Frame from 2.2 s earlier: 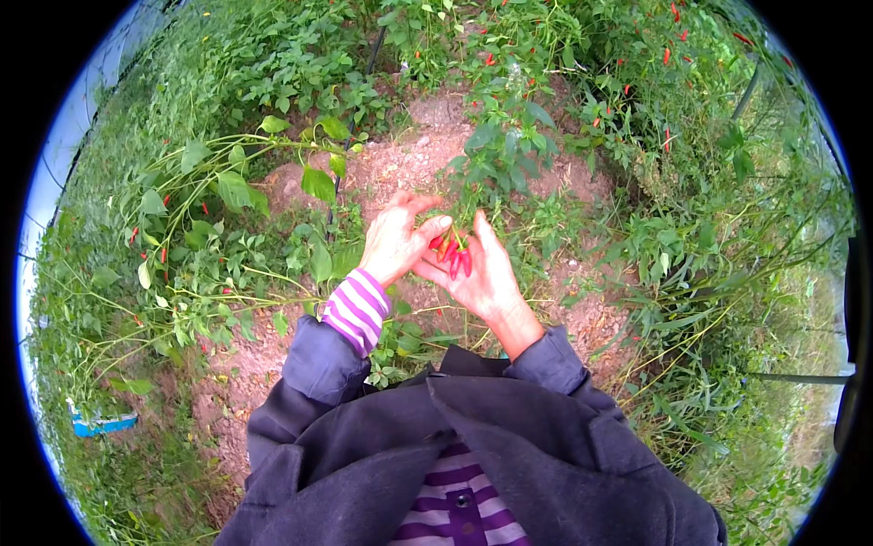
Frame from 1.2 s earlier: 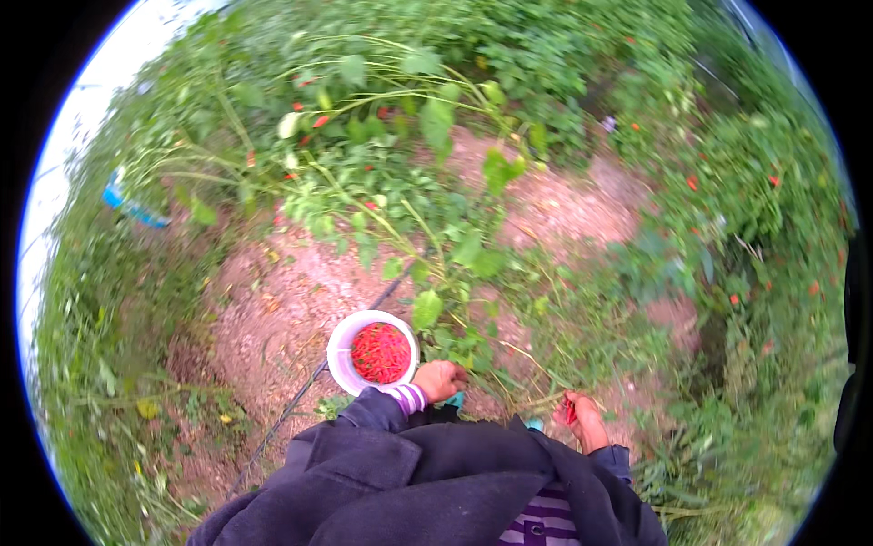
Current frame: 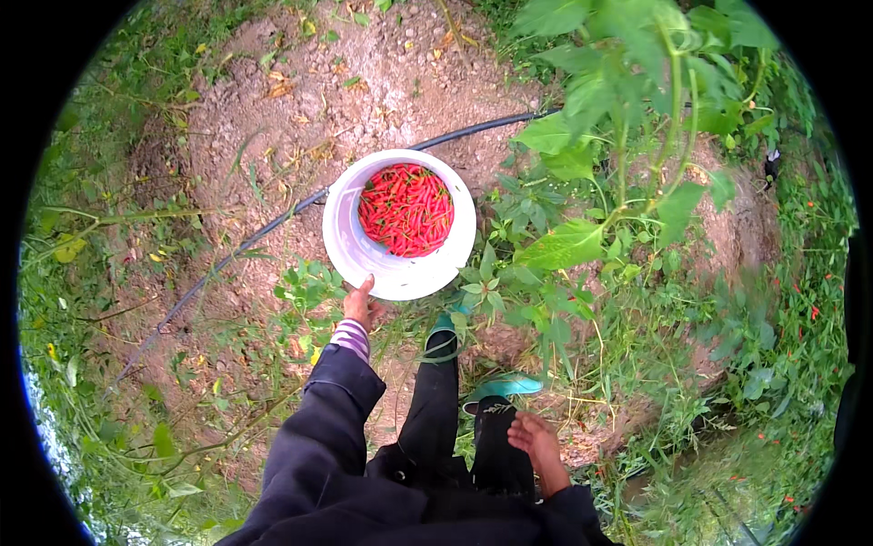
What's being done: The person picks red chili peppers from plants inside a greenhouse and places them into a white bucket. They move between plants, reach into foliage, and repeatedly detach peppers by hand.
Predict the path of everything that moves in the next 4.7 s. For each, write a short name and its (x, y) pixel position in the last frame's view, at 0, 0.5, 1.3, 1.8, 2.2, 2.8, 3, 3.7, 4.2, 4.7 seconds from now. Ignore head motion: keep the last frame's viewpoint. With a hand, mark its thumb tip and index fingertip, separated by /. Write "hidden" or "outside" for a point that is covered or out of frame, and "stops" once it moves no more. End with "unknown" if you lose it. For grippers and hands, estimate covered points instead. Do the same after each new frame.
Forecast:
white plastic bucket: (400, 224) (401, 217) (615, 403) (690, 287) (679, 265) (679, 269) (683, 269) (695, 260) stops
left hand: (371, 277)/(373, 287) (361, 273)/(363, 272) (555, 455)/(552, 407) (492, 416)/(486, 400) (451, 419)/(446, 405) (443, 411)/(436, 400) (445, 408)/(439, 396) (321, 362)/(321, 345) (194, 288)/(202, 279) (125, 310)/(128, 310)
right hand: (527, 419)/(520, 414) (517, 412)/(513, 404) (592, 493)/(594, 460) (669, 323)/(659, 307) (674, 293)/(668, 283) (670, 295)/(658, 289) (674, 296)/(661, 291) (550, 241)/(543, 241) (434, 149)/(435, 164) (359, 107)/(359, 118)

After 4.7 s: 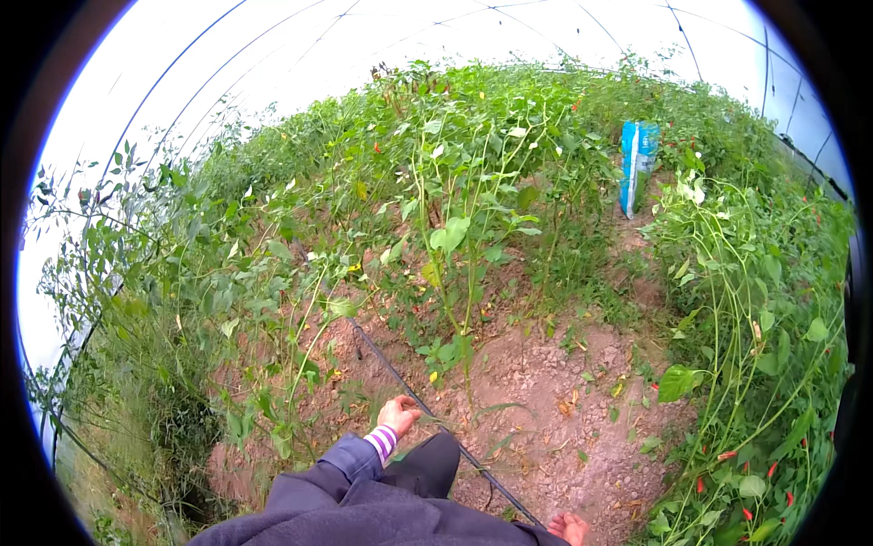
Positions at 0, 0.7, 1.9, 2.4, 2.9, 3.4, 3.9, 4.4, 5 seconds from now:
leafy chili branch: hidden hidden (392, 292) (387, 309) (375, 309) (371, 306) (375, 275) stops
left hand: (419, 414)/(414, 405) (403, 339)/(394, 333) (396, 295)/(400, 287) (397, 315)/(392, 306) (379, 315)/(375, 310) (374, 316)/(372, 312) (374, 280)/(377, 281) (379, 271)/(379, 272) (374, 261)/(371, 265)
right hand: (565, 515)/(558, 516) (500, 456)/(496, 459) (424, 336)/(424, 337) (396, 313)/(399, 314) (405, 312)/(406, 312) (393, 283)/(391, 286) (379, 276)/(385, 282) (371, 290)/(375, 292) (394, 336)/(392, 337)

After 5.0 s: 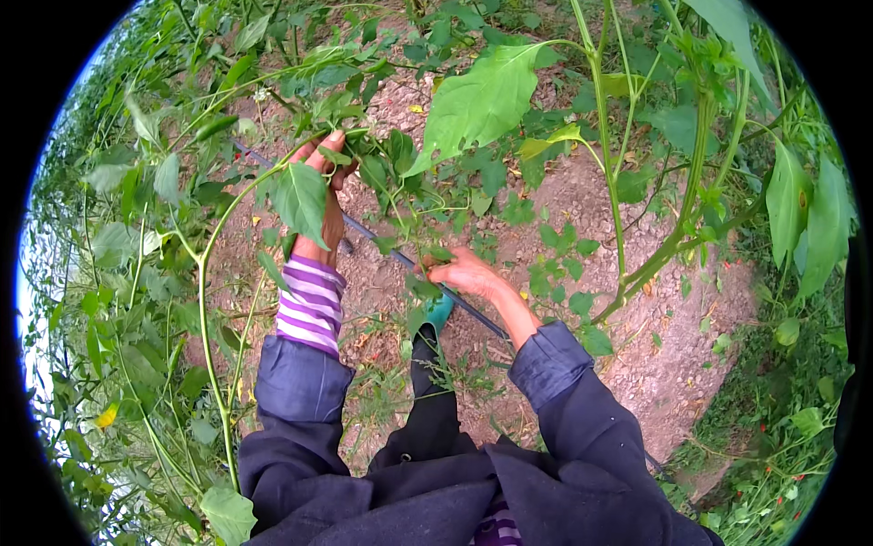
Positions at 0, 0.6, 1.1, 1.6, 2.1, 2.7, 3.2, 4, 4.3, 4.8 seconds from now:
leafy chili branch: (362, 157) (423, 232) hidden hidden hidden hidden hidden hidden hidden hidden
left hand: (340, 134)/(334, 144) (432, 257)/(425, 256) (451, 254)/(430, 226) (632, 492)/(638, 475) (651, 535)/(653, 520) outside/(674, 536) (686, 544)/(688, 530) (758, 496)/(760, 487) (793, 489)/(797, 485) (768, 494)/(774, 497)
right hand: (432, 271)/(425, 266) (457, 281)/(457, 274) (654, 421)/(639, 431) (658, 512)/(657, 507) (687, 537)/(682, 531) outside (694, 541)/(698, 537) (703, 542)/(703, 541) (711, 538)/(707, 540) (708, 544)/outside

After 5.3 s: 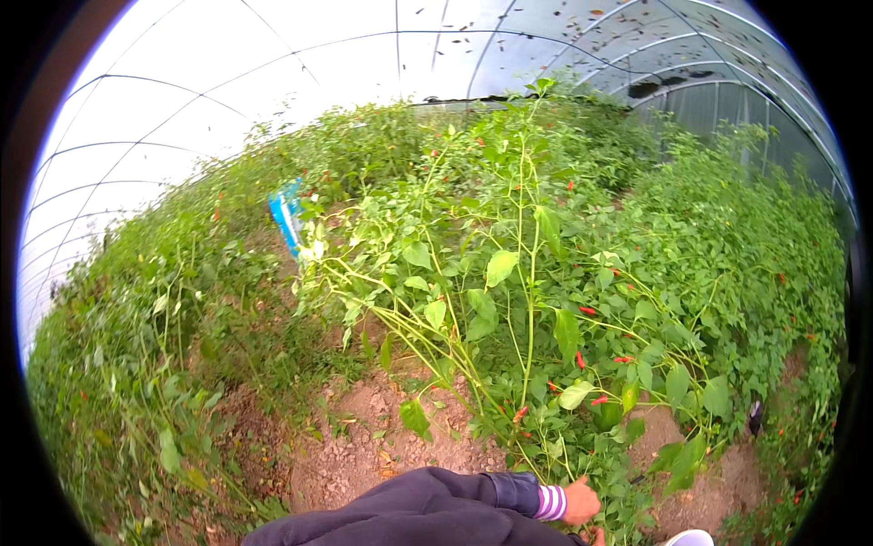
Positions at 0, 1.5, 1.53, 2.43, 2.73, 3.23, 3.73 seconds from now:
chili branch with red peppers: (644, 405) (644, 405) (644, 405) (618, 401) (628, 404) (638, 387) (634, 378)
left hand: (577, 514)/(579, 509) (588, 406)/(593, 394) (586, 404)/(591, 392) (581, 376)/(584, 371) (576, 378)/(583, 374) (580, 378)/(576, 377) (588, 381)/(584, 383)
right hand: (579, 525)/(592, 520) (621, 460)/(615, 457) (617, 451)/(611, 448) (616, 418)/(618, 425) (630, 419)/(623, 427) (646, 388)/(638, 393) (638, 373)/(634, 384)

